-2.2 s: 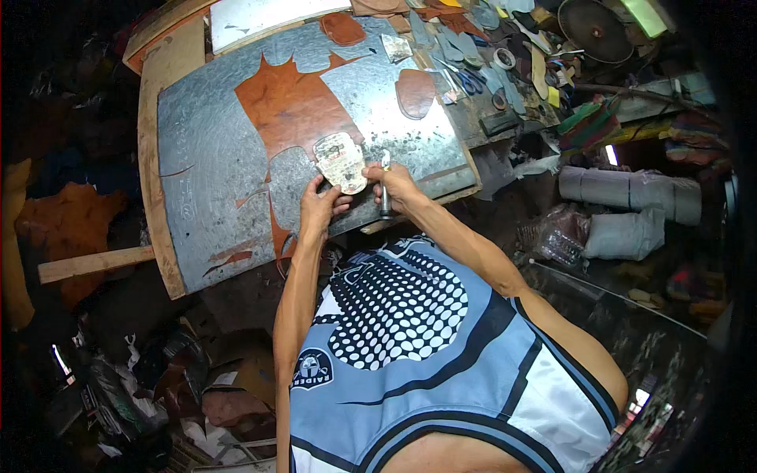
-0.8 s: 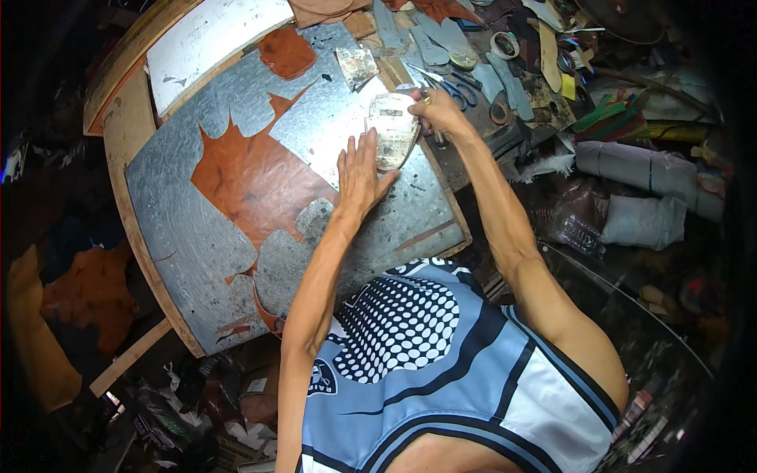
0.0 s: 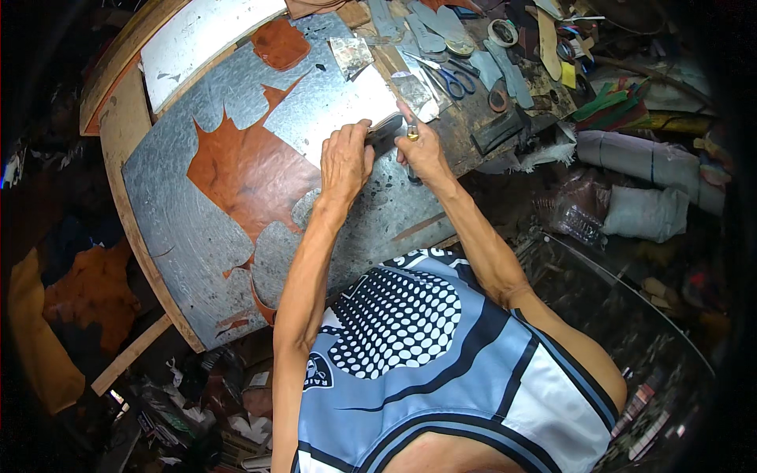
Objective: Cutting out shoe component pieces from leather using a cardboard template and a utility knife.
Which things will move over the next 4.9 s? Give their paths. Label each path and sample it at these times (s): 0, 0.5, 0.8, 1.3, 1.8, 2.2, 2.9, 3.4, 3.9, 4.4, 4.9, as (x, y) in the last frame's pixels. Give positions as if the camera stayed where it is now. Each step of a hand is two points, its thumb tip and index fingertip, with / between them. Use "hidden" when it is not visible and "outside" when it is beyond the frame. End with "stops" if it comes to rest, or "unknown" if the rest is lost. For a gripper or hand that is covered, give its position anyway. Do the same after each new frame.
cardboard shoe template: (382, 123) (382, 124) (386, 126) (361, 144) (321, 164) (325, 165) (368, 166) (368, 166) (368, 166) (390, 142) (405, 138)
utility knife: (413, 144) (417, 147) (419, 149) (423, 156) (383, 180) (387, 180) hidden hidden (393, 211) hidden hidden
large brown leather sheet: (248, 173) (248, 173) (248, 173) (248, 173) (248, 173) (248, 173) (248, 173) (261, 182) (287, 216) (271, 225) (281, 213)
stack of brown leather cutouts: (384, 131) (384, 133) (389, 134) (363, 148) (332, 166) (338, 167) hidden hidden hidden hidden hidden
left hand: (367, 148)/(368, 123) (372, 148)/(371, 112) (373, 149)/(373, 114) (342, 135)/(343, 113) (315, 155)/(324, 139) (320, 155)/(328, 143) (273, 246)/(255, 234) (283, 244)/(274, 238) (300, 288)/(295, 288) (364, 228)/(328, 204) (283, 197)/(255, 185)
right hand: (398, 142)/(397, 106) (408, 141)/(398, 99) (408, 142)/(405, 106) (398, 142)/(396, 119) (346, 185)/(343, 164) (353, 179)/(350, 168) (426, 149)/(433, 135) (346, 170)/(347, 152) (392, 213)/(392, 197) (416, 147)/(443, 124) (427, 138)/(450, 115)

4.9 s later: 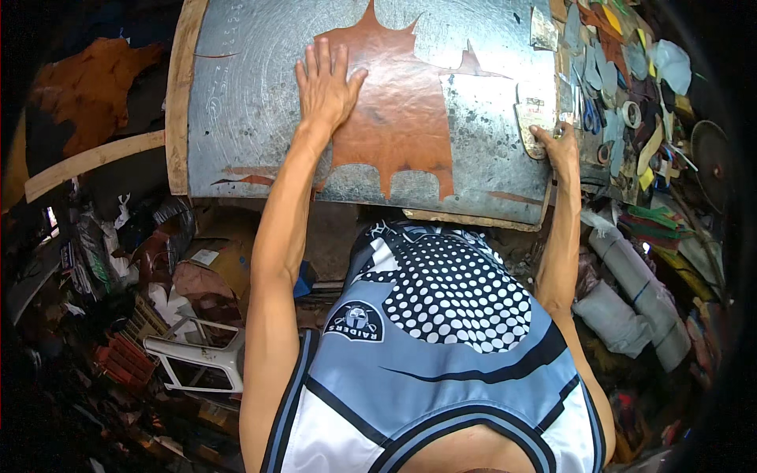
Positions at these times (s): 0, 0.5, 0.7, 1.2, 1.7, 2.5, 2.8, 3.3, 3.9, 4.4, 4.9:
cardboard shoe template: (535, 119) (540, 116) (549, 117) (487, 124) (454, 114) (435, 122) (431, 123) (430, 124) (478, 143) stops
utility knife: hidden hidden hidden (510, 77) (495, 138) (474, 154) (468, 155) (458, 158) (469, 182) hidden hidden
left hand: (372, 75)/(348, 44) (461, 210)/(464, 174) (392, 185)/(381, 154) (389, 165)/(377, 138) (443, 145)/(437, 114) (413, 163)/(408, 137) (411, 164)/(405, 137) (408, 154)/(402, 134) (443, 127)/(429, 114) (512, 161)/(496, 142) (522, 173)/(500, 145)
right hand: (535, 129)/(559, 127) (547, 122)/(554, 126) (557, 124)/(561, 128) (485, 86)/(484, 84) (485, 135)/(480, 117) (466, 161)/(454, 138) (461, 162)/(451, 137) (452, 157)/(446, 133) (468, 189)/(469, 164) (459, 122)/(461, 117) (470, 132)/(473, 130)

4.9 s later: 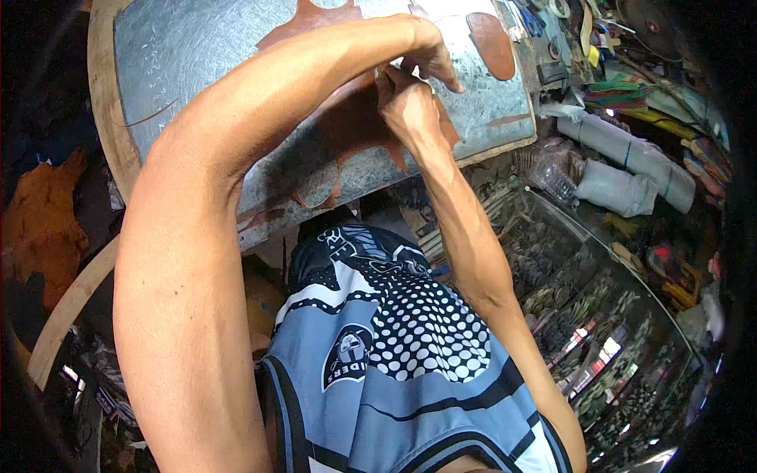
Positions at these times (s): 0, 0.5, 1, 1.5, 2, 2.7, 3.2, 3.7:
utility knife: hidden hidden (400, 119) (394, 124) (376, 127) (384, 114) (395, 133) (403, 140)
left hand: (463, 96)/(426, 75) (442, 105)/(423, 80) (416, 103)/(410, 87) (378, 83)/(382, 84) (358, 92)/(363, 83) (355, 93)/(365, 76) (365, 90)/(378, 73) (362, 88)/(375, 73)
right hand: (379, 75)/(383, 73) (385, 92)/(387, 89) (395, 119)/(396, 113) (395, 131)/(395, 118) (387, 126)/(378, 113) (396, 118)/(384, 109) (395, 134)/(395, 125) (402, 143)/(398, 126)

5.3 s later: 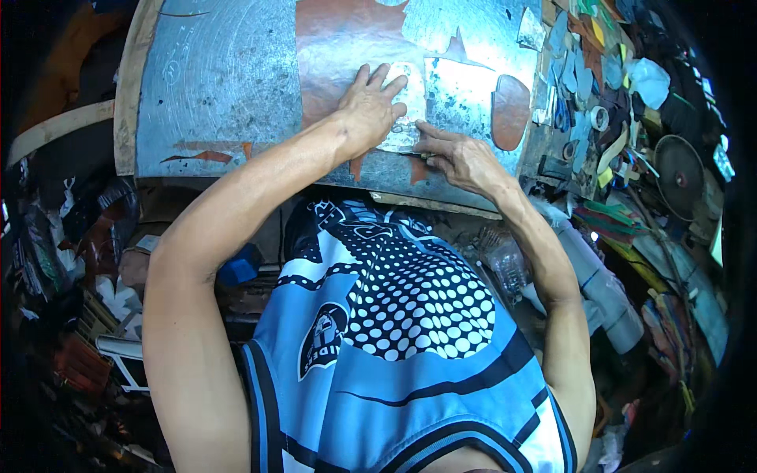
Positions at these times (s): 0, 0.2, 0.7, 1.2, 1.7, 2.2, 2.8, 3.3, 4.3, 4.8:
utility knife: (426, 156) (429, 154) (430, 143) (432, 130) (433, 125) (434, 103) (444, 103) (450, 115) hidden hidden
left hand: (379, 131)/(393, 111) (394, 135)/(396, 110) (397, 129)/(387, 102) (398, 127)/(389, 100) (400, 127)/(392, 98) (400, 124)/(393, 96) (399, 124)/(393, 97) (398, 119)/(390, 92) (426, 118)/(416, 99) (421, 117)/(417, 99)
right hand: (435, 162)/(422, 148) (437, 159)/(423, 146) (443, 145)/(424, 136) (450, 127)/(426, 126) (448, 119)/(426, 119) (445, 97)/(427, 102) (456, 105)/(438, 98) (465, 119)/(450, 107) (406, 62)/(386, 64) (420, 38)/(401, 36)

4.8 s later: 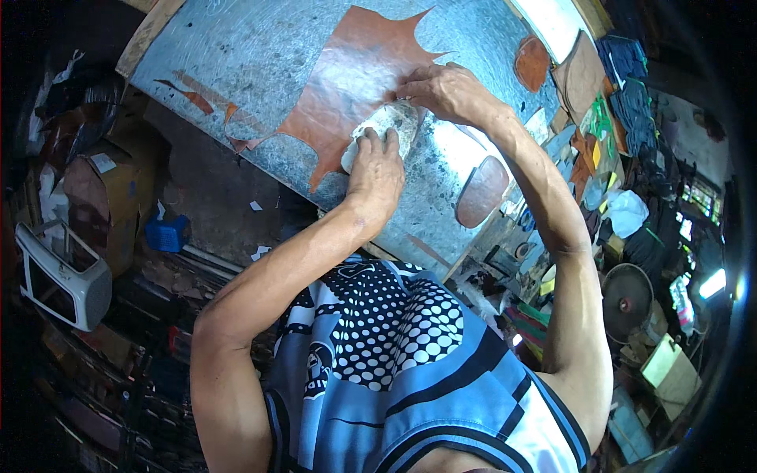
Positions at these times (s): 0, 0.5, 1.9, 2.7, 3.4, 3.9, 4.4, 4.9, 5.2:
cardboard shoe template: (384, 134) (384, 134) (384, 134) (384, 134) (384, 134) (398, 142) (402, 192) (375, 213) (373, 212)
utility knife: hidden (414, 99) (428, 128) (408, 175) (419, 180) (426, 184) (424, 243) (411, 233) (406, 230)
rounded brown leather cutout: hidden hidden hidden hidden hidden hidden (403, 164) (474, 187) (477, 184)
small brown leather scrap: hidden hidden (379, 207) (379, 207) (353, 208) stops
left hand: (381, 171)/(384, 153) (388, 169)/(379, 155) (383, 166)/(388, 143) (377, 163)/(398, 141) (380, 164)/(400, 141) (360, 179)/(375, 142) (383, 190)/(381, 176) (475, 164)/(488, 167) (495, 173)/(497, 179)
right hand: (413, 100)/(399, 91) (423, 104)/(410, 90) (430, 135)/(430, 122) (410, 179)/(414, 171) (389, 221)/(396, 215) (419, 162)/(430, 160) (426, 219)/(426, 215) (408, 236)/(402, 227) (406, 233)/(399, 222)

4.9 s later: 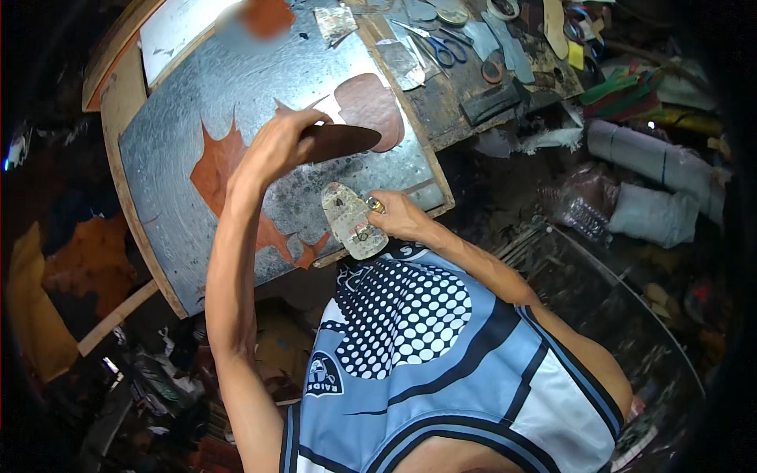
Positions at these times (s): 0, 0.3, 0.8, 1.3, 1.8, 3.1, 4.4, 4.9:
cardboard shoe template: (352, 220) (347, 223) (342, 222) (349, 220) (349, 220) (349, 220) (349, 220) (378, 242)
utility knife: (376, 206) (369, 209) (372, 216) (438, 143) hidden hidden (399, 201) (367, 184)
stack of brown leather cutouts: (370, 109) (370, 109) (372, 114) (391, 133) (370, 133) (357, 138) (350, 148) (358, 137)
rounded brown leather cutout: (338, 141) (373, 114) (377, 112) (394, 134) (370, 135) (357, 140) (349, 149) (358, 137)
left hand: (310, 139)/(324, 120) (358, 95)/(374, 90) (350, 103)/(342, 74) (357, 125)/(356, 114) (351, 138)/(346, 120) (321, 130)/(333, 117) (326, 137)/(318, 112) (380, 271)/(363, 226)
right hand: (370, 213)/(369, 209) (365, 214)/(361, 211) (369, 218)/(364, 195) (421, 143)/(430, 113) (413, 144)/(403, 117) (399, 143)/(392, 116) (383, 203)/(381, 180) (355, 189)/(344, 174)

